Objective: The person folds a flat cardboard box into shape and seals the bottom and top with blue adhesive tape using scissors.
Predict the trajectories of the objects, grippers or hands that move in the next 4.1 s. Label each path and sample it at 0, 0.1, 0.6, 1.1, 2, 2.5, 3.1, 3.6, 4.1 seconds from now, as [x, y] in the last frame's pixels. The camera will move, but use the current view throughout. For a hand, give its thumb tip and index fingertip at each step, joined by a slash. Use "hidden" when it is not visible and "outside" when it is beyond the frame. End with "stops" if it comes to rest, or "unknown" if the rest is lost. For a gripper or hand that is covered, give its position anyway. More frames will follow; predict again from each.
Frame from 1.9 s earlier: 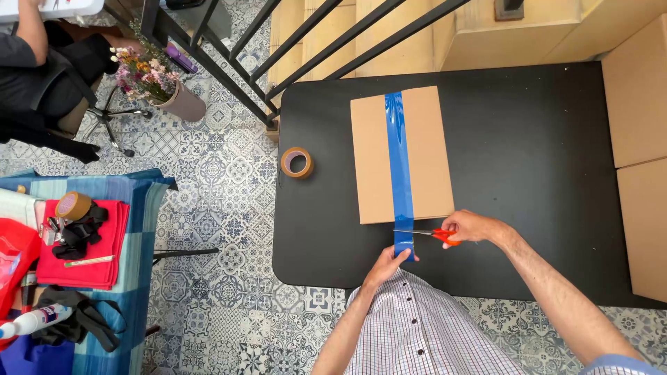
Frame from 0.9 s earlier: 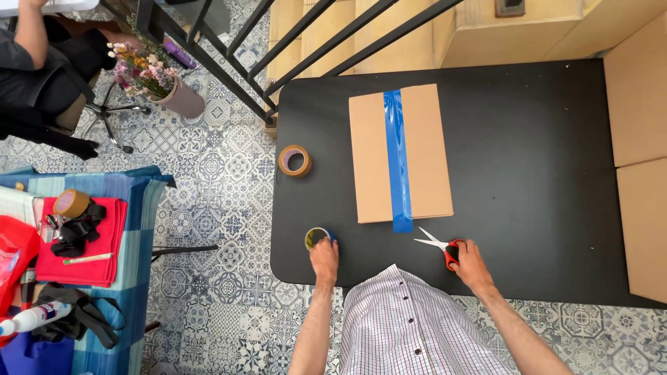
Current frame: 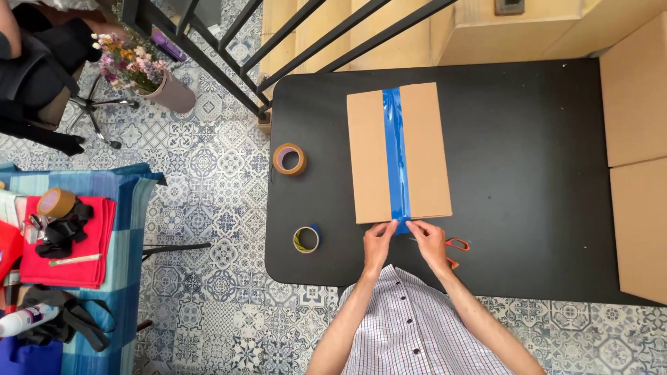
left hand: [398, 220]/[398, 225] [401, 220]/[401, 224] [400, 221]/[399, 223] [407, 223]/[383, 203] [399, 222]/[384, 197] [400, 225]/[384, 201] [401, 222]/[386, 199] [401, 216]/[385, 191] [372, 167]/[358, 148]
right hand: [407, 223]/[406, 229] [408, 223]/[406, 229] [405, 223]/[407, 229] [406, 222]/[406, 228] [406, 221]/[417, 205] [401, 225]/[417, 206] [404, 221]/[416, 204] [420, 207]/[420, 192] [394, 200]/[380, 186]

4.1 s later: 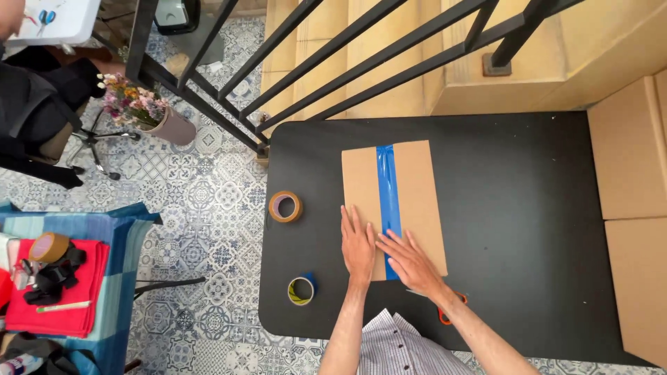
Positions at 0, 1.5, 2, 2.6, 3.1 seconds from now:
small cardboard box sealed with blue tape: [393, 211] [398, 231] [474, 265] [528, 249] [535, 224]
left hand: [367, 225]/[353, 206] [359, 266]/[365, 259] [408, 279]/[416, 274] [482, 260]/[480, 254] [505, 239]/[501, 237]
right hand: [389, 260]/[375, 245] [456, 271]/[446, 259] [504, 330]/[496, 315] [547, 314]/[538, 301] [562, 288]/[553, 280]

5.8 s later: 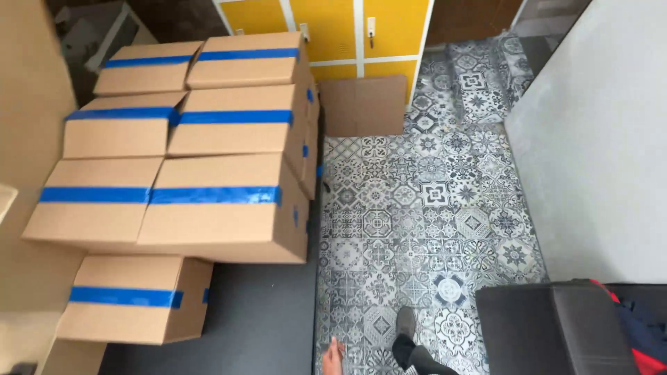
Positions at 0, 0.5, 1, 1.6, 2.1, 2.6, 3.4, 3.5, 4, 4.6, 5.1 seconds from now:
untaped folding cardboard box: [363, 106] [363, 106] [363, 106] [363, 106] hidden hidden [394, 62] [398, 49] [428, 45] [386, 95] [333, 233]
right hand: [335, 347]/[343, 360] [478, 283]/[471, 283] [448, 201]/[441, 204] [408, 111]/[410, 115] unknown

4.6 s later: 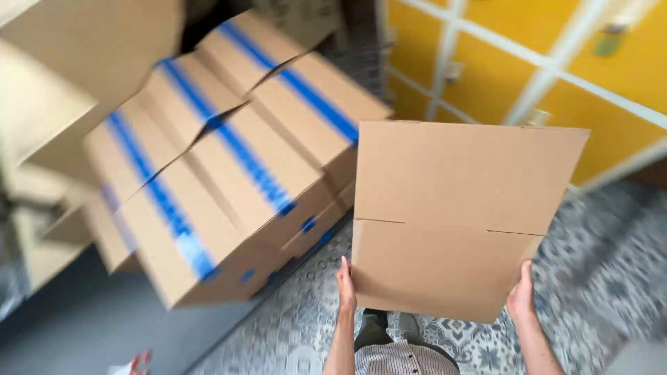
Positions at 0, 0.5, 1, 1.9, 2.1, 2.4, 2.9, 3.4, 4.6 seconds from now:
untaped folding cardboard box: [453, 222] [296, 289] outside outside outside [150, 318] [138, 313] [66, 343] [68, 323]
left hand: [344, 258]/[351, 276] outside outside outside outside outside outside outside outside
right hand: [529, 262]/[512, 252] [330, 265]/[324, 264] [175, 371]/outside outside [64, 367]/[72, 363] [103, 329]/[124, 314] outside outside outside

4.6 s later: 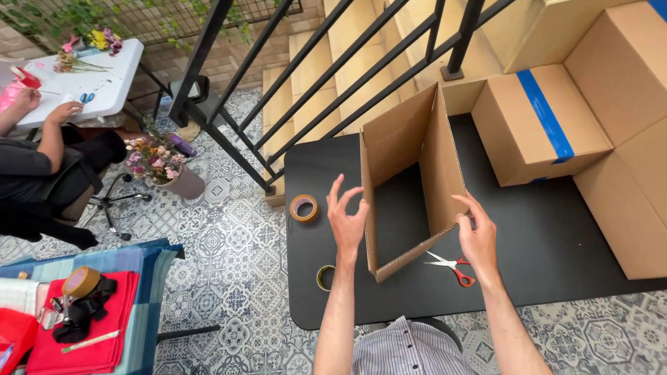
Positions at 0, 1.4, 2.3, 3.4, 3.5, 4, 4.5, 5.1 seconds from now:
untaped folding cardboard box: [412, 182] [407, 163] [408, 159] [403, 170] [404, 169] [404, 170] [402, 164] [396, 169]
left hand: [363, 202]/[364, 189] [418, 206]/[402, 209] [399, 139]/[395, 131] [392, 159]/[379, 150] [390, 159]/[377, 150] [393, 158]/[385, 147] [366, 193]/[350, 167] [405, 159]/[390, 140]
right hand: [460, 219]/[450, 196] [457, 213]/[466, 195] [426, 219]/[423, 197] [441, 207]/[460, 178] [441, 211]/[454, 183] [483, 169]/[474, 153] [448, 182]/[446, 156] [452, 180]/[448, 156]

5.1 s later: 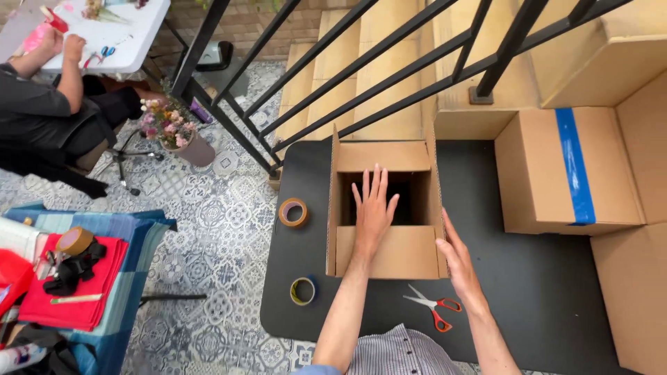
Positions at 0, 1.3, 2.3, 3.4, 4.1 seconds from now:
blue tape roll: [303, 291] [303, 291] [303, 291] [297, 266] [385, 220]
left hand: [398, 196]/[387, 172] [337, 227]/[335, 205] [364, 230]/[360, 212] [310, 267]/[303, 266] [394, 239]/[393, 228]
right hand: [437, 240]/[441, 210] [384, 263]/[396, 228] [381, 283]/[386, 238] [382, 276]/[385, 241] [383, 277]/[403, 238]

